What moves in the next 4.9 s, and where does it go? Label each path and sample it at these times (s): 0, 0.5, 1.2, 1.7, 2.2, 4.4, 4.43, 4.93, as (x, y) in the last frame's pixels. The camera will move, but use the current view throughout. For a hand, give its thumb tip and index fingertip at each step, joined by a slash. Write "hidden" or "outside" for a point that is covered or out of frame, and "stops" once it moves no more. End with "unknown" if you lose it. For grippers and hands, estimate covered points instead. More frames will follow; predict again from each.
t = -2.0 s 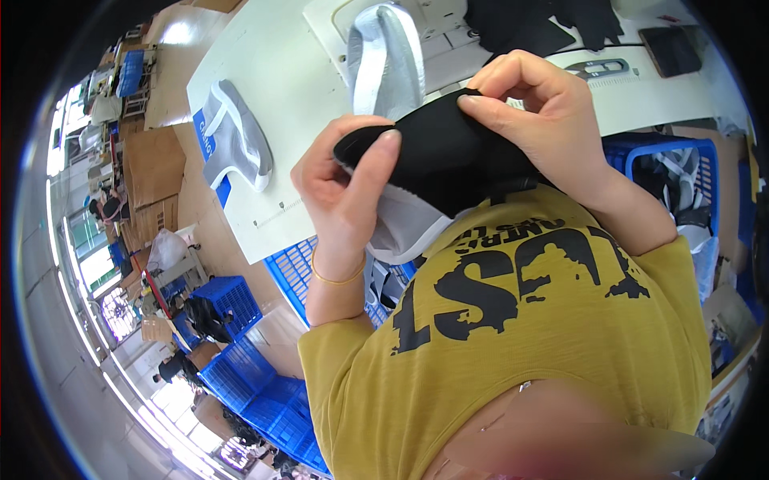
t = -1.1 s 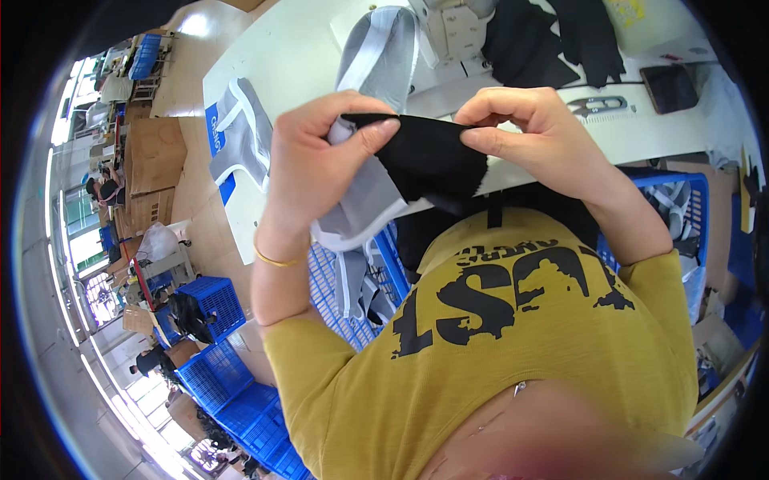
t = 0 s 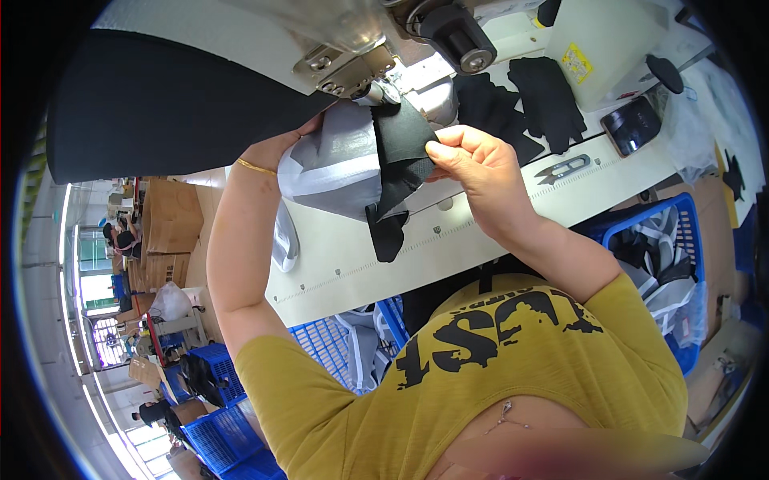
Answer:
gray and black shoe upper: (358, 158) (354, 161) (375, 207) (374, 212) (357, 192) (323, 147) (322, 147) (314, 136)
left hand: (316, 89)/(320, 85) (315, 132)/(320, 117) (391, 139)/(388, 135) (393, 164)/(389, 152) (375, 140)/(376, 119) (399, 166)/(408, 144) stops
right hand: (430, 147)/(422, 146) (428, 148)/(421, 150) (442, 178)/(445, 177) (442, 183)/(444, 181) (432, 170)/(432, 172) (420, 152)/(411, 146) (420, 153)/(409, 146) (419, 160)/(406, 148)

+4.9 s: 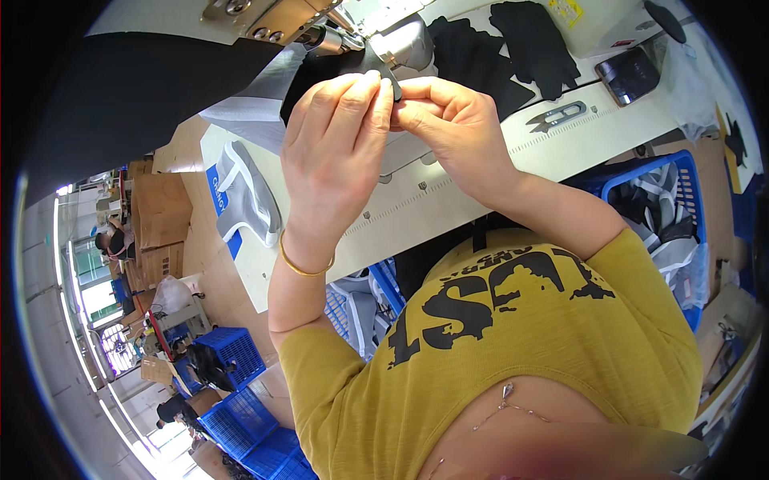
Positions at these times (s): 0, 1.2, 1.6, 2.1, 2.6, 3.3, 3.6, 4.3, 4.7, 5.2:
gray and black shoe upper: (274, 96) (273, 83) (274, 74) (271, 75) (285, 60) (322, 68) (339, 78) (341, 179) (398, 220) (447, 224)
left hand: (375, 118)/(381, 88) (361, 96)/(369, 70) (360, 93)/(364, 65) (358, 99)/(362, 65) (344, 80)/(350, 58) (329, 57)/(314, 47) (322, 53)/(330, 41) (316, 185)/(340, 175) (345, 157)/(366, 119) (389, 179)/(393, 179)
right hand: (395, 108)/(380, 97) (390, 91)/(368, 78) (373, 107)/(359, 106) (361, 105)/(358, 113) (353, 93)/(365, 110) (357, 91)/(356, 112) (349, 93)/(344, 108) (353, 197)/(344, 162) (402, 186)/(388, 182) (411, 149)/(411, 164)

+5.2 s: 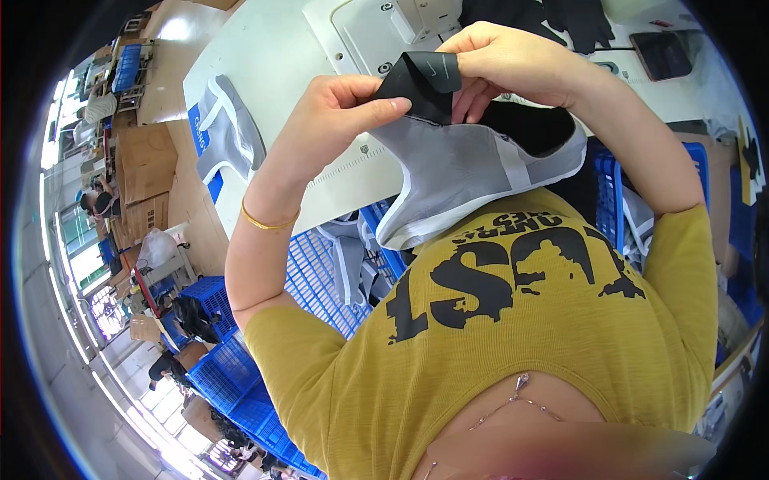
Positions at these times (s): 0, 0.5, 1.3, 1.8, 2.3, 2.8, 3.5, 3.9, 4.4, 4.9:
gray and black shoe upper: (463, 162) (454, 165) (449, 171) (439, 170) (435, 179) (437, 185) (440, 177) (445, 179) (452, 182) (445, 182)
left hand: (398, 105)/(401, 107) (410, 121)/(413, 110) (420, 124)/(421, 125) (412, 133)/(412, 130) (399, 112)/(411, 116) (413, 146)/(407, 147) (403, 139)/(404, 134) (403, 119)/(402, 111) (406, 135)/(411, 127) (401, 123)/(403, 107)
right hand: (429, 71)/(425, 91) (464, 135)/(470, 121) (453, 77)/(448, 123) (449, 151)/(466, 152) (461, 167)/(446, 154) (458, 175)/(448, 167) (445, 134)/(436, 126) (438, 141)/(446, 134) (443, 161)/(443, 150) (446, 150)/(446, 140)

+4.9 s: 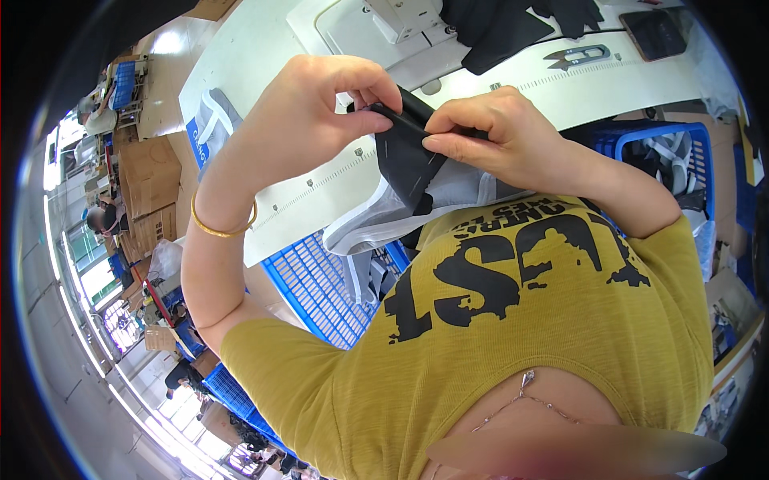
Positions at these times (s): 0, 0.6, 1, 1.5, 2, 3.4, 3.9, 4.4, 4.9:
gray and black shoe upper: (435, 182) (434, 186) (429, 186) (429, 184) (411, 164) (387, 86) (379, 83) (374, 73) (385, 73)
left hand: (387, 126)/(387, 111) (407, 138)/(402, 133) (394, 132)/(385, 121) (390, 115)/(390, 104) (375, 59)/(376, 55) outside outside outside/(306, 19) (352, 30)/outside
right hand: (434, 150)/(434, 139) (434, 155)/(431, 154) (434, 155)/(435, 146) (443, 150)/(445, 142) (439, 112)/(441, 110) outside/(419, 12) outside/(411, 12) outside/(398, 17) (397, 8)/(396, 21)

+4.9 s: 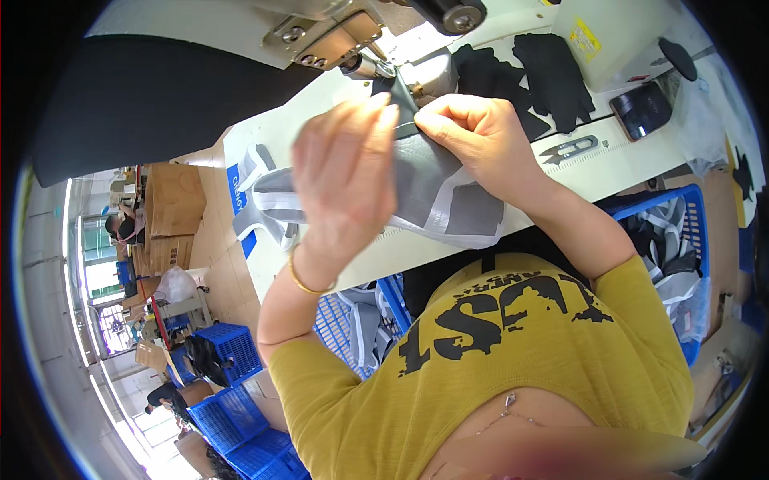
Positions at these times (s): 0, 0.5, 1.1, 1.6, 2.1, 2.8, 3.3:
gray and black shoe upper: (408, 178) (417, 184) (415, 177) (413, 175) (413, 161) (385, 137) (287, 216)
left hand: (388, 141)/(387, 111) (420, 137)/(416, 112) (411, 122)/(404, 102) (414, 126)/(408, 103) (402, 115)/(397, 97) (470, 204)/(426, 153) (289, 238)/(303, 201)
right hand: (421, 123)/(420, 131) (425, 115)/(424, 132) (419, 112)/(419, 120) (437, 120)/(430, 122) (426, 103)/(419, 99) (435, 126)/(438, 125) (413, 249)/(356, 168)

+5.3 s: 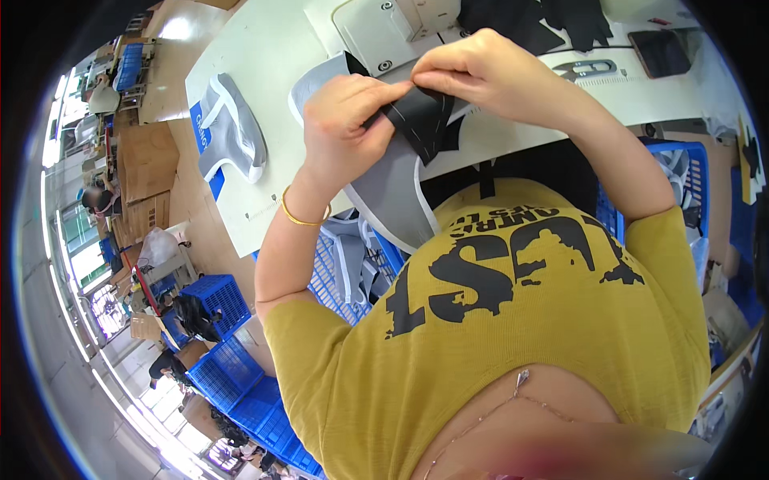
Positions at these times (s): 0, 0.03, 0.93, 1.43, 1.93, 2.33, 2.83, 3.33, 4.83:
gray and black shoe upper: (387, 162) (387, 160) (280, 134) (357, 158) (393, 151) (396, 149) (400, 141) (401, 130) (330, 21)
left hand: (392, 111)/(405, 92) (391, 109)/(404, 89) (203, 129)/(204, 106) (362, 117)/(361, 102) (402, 100)/(404, 95) (408, 101)/(411, 94) (413, 102)/(402, 88) (407, 99)/(400, 86) outside
right hand: (424, 83)/(425, 81) (425, 84)/(428, 80) (410, 176)/(408, 169) (395, 83)/(399, 73) (443, 100)/(444, 88) (448, 100)/(445, 87) (465, 101)/(464, 90) (466, 96)/(463, 84) outside

